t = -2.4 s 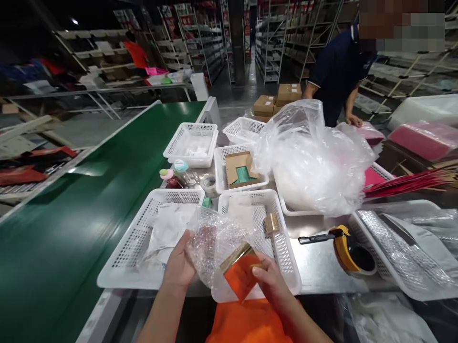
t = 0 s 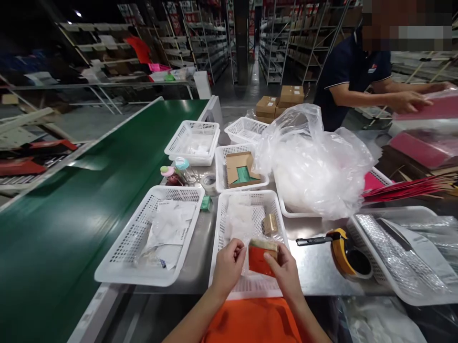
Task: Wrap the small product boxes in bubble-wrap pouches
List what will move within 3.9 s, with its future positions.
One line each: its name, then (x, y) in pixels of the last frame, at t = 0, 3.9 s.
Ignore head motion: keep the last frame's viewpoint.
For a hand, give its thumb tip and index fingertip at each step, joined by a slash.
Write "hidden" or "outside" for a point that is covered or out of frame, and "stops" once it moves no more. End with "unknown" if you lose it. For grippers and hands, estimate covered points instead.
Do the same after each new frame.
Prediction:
shiny gold product box: (263, 257) (256, 285)
clear bubble-wrap pouch: (252, 259) (260, 275)
left hand: (244, 246)/(244, 252) (187, 233)/(177, 245)
right hand: (264, 252)/(265, 243) (267, 263)/(243, 237)

